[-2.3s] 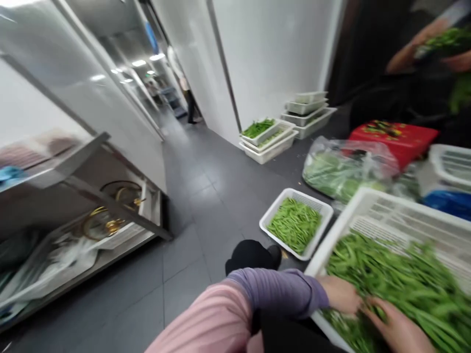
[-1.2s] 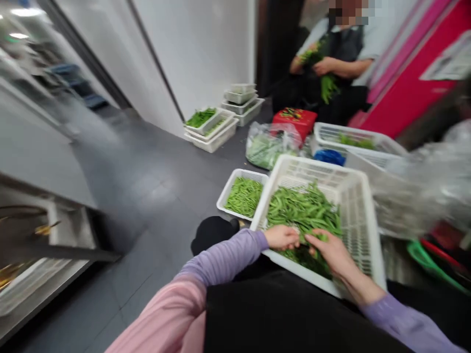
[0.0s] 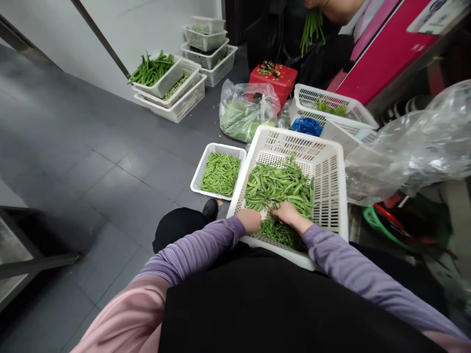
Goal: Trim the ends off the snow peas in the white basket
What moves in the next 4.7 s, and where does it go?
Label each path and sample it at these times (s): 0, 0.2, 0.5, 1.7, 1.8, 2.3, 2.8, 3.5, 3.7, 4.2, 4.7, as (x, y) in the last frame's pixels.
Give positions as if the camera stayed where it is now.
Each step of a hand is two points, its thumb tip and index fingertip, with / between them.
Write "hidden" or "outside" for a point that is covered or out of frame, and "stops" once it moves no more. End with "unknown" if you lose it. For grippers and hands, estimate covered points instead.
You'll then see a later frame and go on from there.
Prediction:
handful of green snow peas: (274, 208) (288, 225) (291, 233) (295, 220) (293, 212) (272, 206) (270, 207) (284, 217) (284, 217) (288, 223) (290, 221)
left hand: (262, 225)/(257, 225) (271, 223)/(266, 225) (279, 227)/(276, 230) (275, 219)/(273, 229) (270, 227)/(267, 233) (265, 232)/(261, 233) (263, 230)/(259, 229) (274, 219)/(274, 225) (269, 225)/(267, 230) (271, 227)/(269, 232) (270, 222)/(269, 227)
right hand: (271, 213)/(272, 213) (279, 217)/(279, 220) (281, 222)/(285, 224) (288, 210)/(286, 214) (286, 205)/(284, 206) (272, 210)/(270, 208) (275, 213)/(272, 212) (279, 221)/(278, 218) (279, 220)/(281, 214) (281, 219)/(283, 216) (282, 210)/(283, 213)

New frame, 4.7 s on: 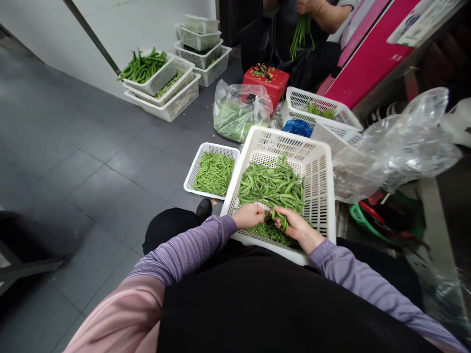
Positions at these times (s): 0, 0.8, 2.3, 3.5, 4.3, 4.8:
left hand: (262, 219)/(260, 224) (267, 218)/(262, 220) (270, 216)/(267, 220) (257, 236)/(257, 238) (268, 224)/(270, 230) (268, 231)/(265, 233)
right hand: (273, 208)/(274, 211) (270, 205)/(274, 208) (268, 222)/(269, 219) (240, 168)/(241, 169) (278, 214)/(276, 213) (275, 221)/(272, 218)

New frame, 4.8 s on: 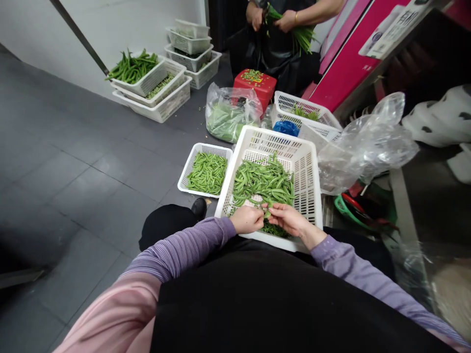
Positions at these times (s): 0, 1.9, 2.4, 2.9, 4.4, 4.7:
handful of green snow peas: (268, 212) (253, 199) (269, 212) hidden (274, 206) (268, 216)
left hand: (262, 221)/(260, 223) outside/(308, 352) unknown
right hand: (268, 211)/(265, 209) (256, 202)/(256, 203) (269, 215)/(270, 214) unknown

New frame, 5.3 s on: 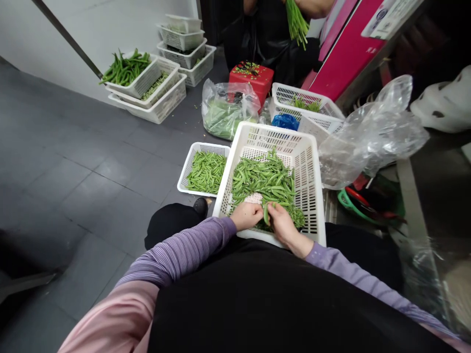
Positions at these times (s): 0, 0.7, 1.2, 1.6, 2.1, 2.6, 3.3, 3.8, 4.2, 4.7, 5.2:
handful of green snow peas: (267, 213) (278, 193) (272, 206) (277, 203) (273, 204) (278, 186) (271, 206) (280, 222) (272, 217) (295, 185) (283, 193)
left hand: (261, 213)/(258, 220) (258, 211)/(256, 215) (258, 213)/(259, 218) (262, 214)/(263, 216) (259, 208)/(260, 214) (255, 219)/(257, 220) (264, 216)/(262, 217) (250, 202)/(252, 200) (263, 220)/(260, 220) (258, 212)/(259, 216) (261, 210)/(259, 216)
right hand: (272, 201)/(271, 206) (276, 195)/(275, 192) (271, 206)/(269, 204) (274, 203)/(272, 199) (272, 196)/(272, 200) (277, 190)/(275, 190) (266, 201)/(273, 204) (274, 222)/(273, 220) (267, 222)/(269, 225) (288, 182)/(285, 182) (278, 197)/(279, 194)

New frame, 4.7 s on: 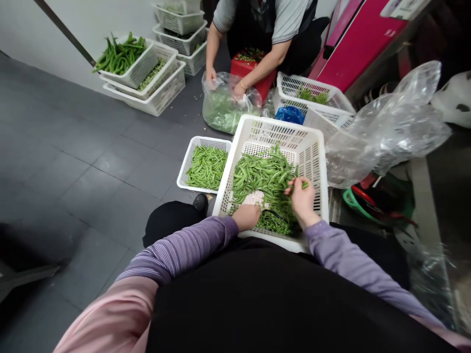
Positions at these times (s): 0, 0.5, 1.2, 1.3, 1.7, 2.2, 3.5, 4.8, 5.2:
handful of green snow peas: (298, 185) (284, 193) (272, 212) (272, 213) (270, 217) (291, 204) (269, 214) (278, 197) (269, 190)
left hand: (259, 212)/(259, 216) (262, 210)/(259, 216) (260, 212)/(255, 215) (259, 214)/(254, 216) (258, 212)/(254, 216) (251, 218)/(249, 220) (259, 217)/(253, 223) (257, 214)/(254, 219) (255, 220)/(251, 222)
right hand: (291, 182)/(287, 181) (279, 196)/(281, 193) (267, 215)/(270, 211) (266, 217)/(269, 213) (262, 218)/(264, 212) (278, 201)/(283, 198) (259, 218)/(258, 217) (274, 192)/(271, 190) (271, 192)/(269, 188)

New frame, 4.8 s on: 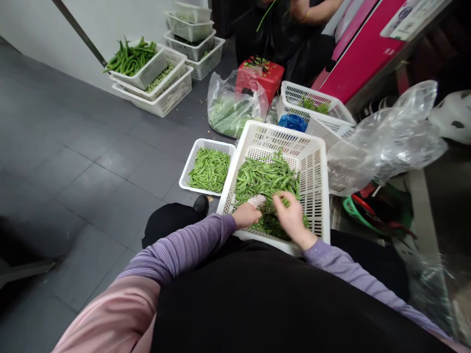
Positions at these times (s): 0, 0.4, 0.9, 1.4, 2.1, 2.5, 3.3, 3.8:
handful of green snow peas: (282, 201) (272, 193) (275, 201) (274, 220) (285, 216) (272, 225) (267, 221) (267, 219)
left hand: (260, 217)/(257, 222) (257, 223)/(253, 225) (262, 213)/(262, 218) (265, 220)/(265, 225) (270, 226)/(272, 210) (266, 225)/(259, 225) (261, 223)/(257, 225) (260, 215)/(261, 221)
right hand: (278, 196)/(274, 194) (273, 196)/(271, 192) (272, 201)/(272, 198) (269, 220)/(269, 217) (277, 216)/(281, 210) (272, 226)/(269, 222) (268, 223)/(268, 224) (266, 218)/(266, 220)

